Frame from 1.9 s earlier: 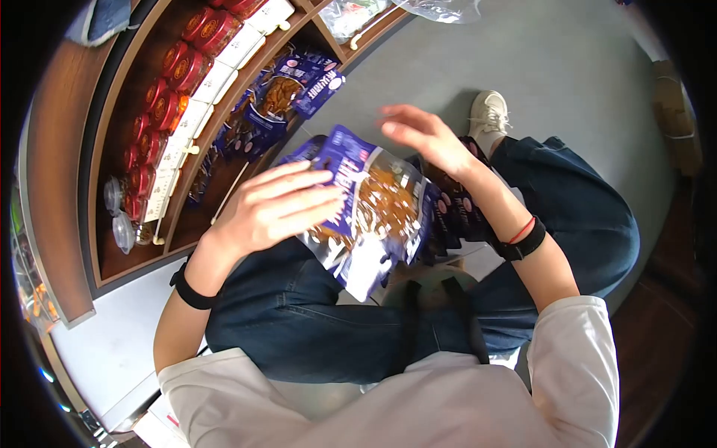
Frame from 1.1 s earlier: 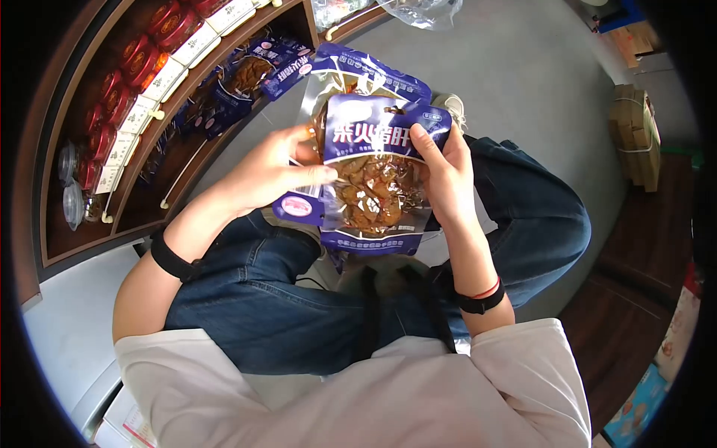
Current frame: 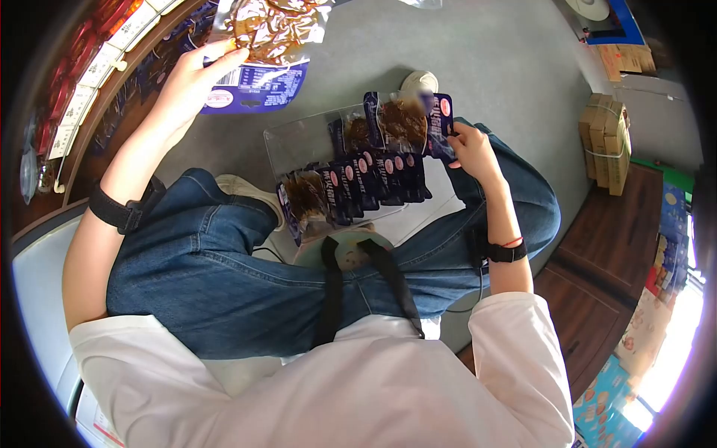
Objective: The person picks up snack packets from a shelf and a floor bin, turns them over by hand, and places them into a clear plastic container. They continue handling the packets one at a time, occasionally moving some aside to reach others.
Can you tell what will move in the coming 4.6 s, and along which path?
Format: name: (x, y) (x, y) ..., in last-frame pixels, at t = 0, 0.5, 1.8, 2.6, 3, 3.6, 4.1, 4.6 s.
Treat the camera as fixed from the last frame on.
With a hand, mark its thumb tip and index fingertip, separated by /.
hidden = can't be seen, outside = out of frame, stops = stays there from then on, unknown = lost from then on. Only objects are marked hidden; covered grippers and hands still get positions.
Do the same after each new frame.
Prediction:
purple pork liver snack packet: (408, 123) (426, 144) (352, 131) stops
purple pork liver snack packet: (269, 39) (289, 55) (329, 47) (350, 62) (402, 96) (426, 83) (520, 98) (458, 115)
left hand: (241, 55)/(250, 50) (264, 66)/(271, 59) (269, 70)/(276, 68) (274, 91)/(280, 90) (304, 119)/(297, 126) (298, 97)/(306, 116) (325, 144)/(334, 127) (308, 118)/(321, 55)
right hand: (452, 136)/(450, 135) (472, 149)/(467, 143) (315, 155)/(308, 147) (332, 114)/(329, 123) (382, 89)/(382, 68) (388, 142)/(367, 119) (416, 141)/(408, 119) (473, 139)/(467, 141)

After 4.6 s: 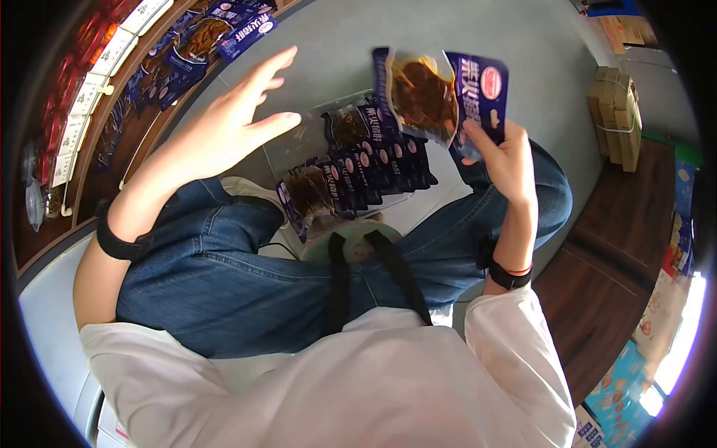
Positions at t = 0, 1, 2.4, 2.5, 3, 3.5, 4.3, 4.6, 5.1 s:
purple pork liver snack packet: (437, 99) (385, 112) (341, 132) (332, 132) (344, 128) stops
purple pork liver snack packet: (202, 38) (202, 38) (202, 38) (202, 38) (202, 38) (202, 38) (200, 37) (203, 51) (247, 93)
left hand: (286, 119)/(293, 53) (274, 175)/(289, 147) (274, 177)/(292, 150) (273, 174)/(292, 147) (281, 177)/(300, 151) (202, 79)/(195, 43) (176, 73)/(173, 74) (185, 87)/(182, 86) (245, 144)/(233, 135)
right hand: (469, 122)/(463, 124) (417, 116)/(419, 115) (361, 138)/(362, 131) (346, 128)/(339, 113) (314, 177)/(314, 165) (307, 140)/(313, 135) (312, 136)/(301, 127) (252, 89)/(254, 88) (262, 109)/(257, 95)

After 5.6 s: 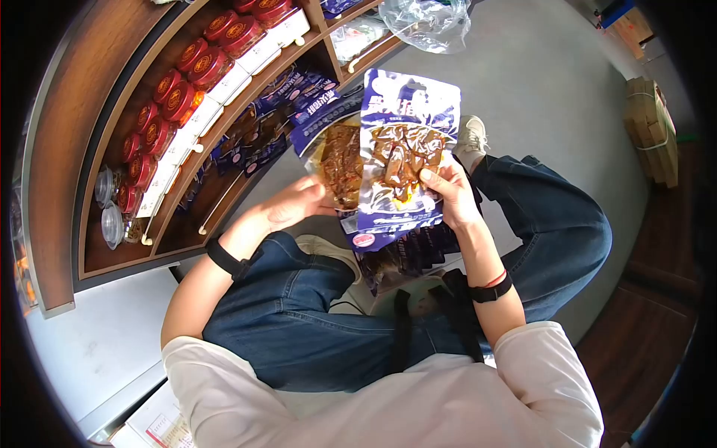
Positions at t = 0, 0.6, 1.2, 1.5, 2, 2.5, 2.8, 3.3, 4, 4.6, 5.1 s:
purple pork liver snack packet: (407, 155) (417, 164) (409, 177) (470, 151) (522, 140) (521, 146) (566, 163) (469, 192) (439, 198) (409, 196) (385, 205)
purple snack packet with orange contents: (336, 162) (341, 158) (333, 163) (363, 151) (387, 223) (326, 148) (292, 116) (282, 121) (286, 128) (291, 128) (291, 132)
left hand: (320, 185)/(349, 175) (352, 190)/(363, 171) (362, 200)/(375, 175) (362, 185)/(372, 161) (371, 216)/(401, 212) (328, 171)/(329, 154) (290, 129)/(293, 117) (282, 128)/(286, 120) (287, 131)/(290, 127) (292, 131)/(295, 127) (293, 136)/(296, 130)
right hand: (424, 173)/(414, 149) (432, 188)/(428, 157) (432, 199)/(432, 158) (476, 175)/(474, 153) (550, 164)/(535, 143) (539, 174)/(538, 151) (587, 191)/(588, 165) (497, 196)/(494, 191) (470, 205)/(475, 198) (429, 213)/(428, 196) (395, 196)/(391, 186)

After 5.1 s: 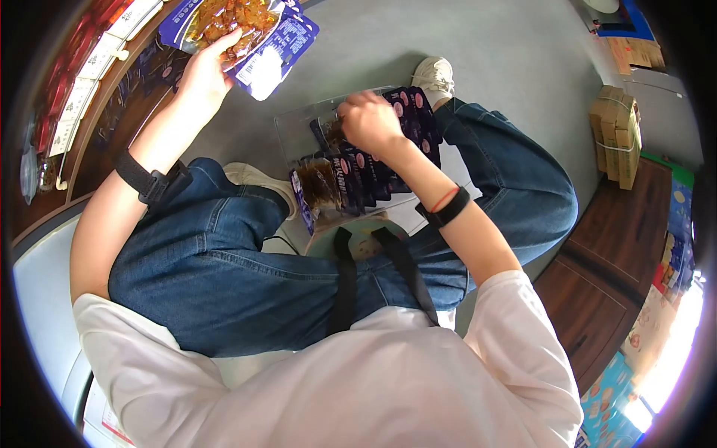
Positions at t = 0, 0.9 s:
purple pork liver snack packet: (334, 130) (360, 123)
left hand: (239, 32)/(244, 29) (246, 41)/(253, 41)
right hand: (348, 120)/(345, 109) (318, 162)/(325, 154)

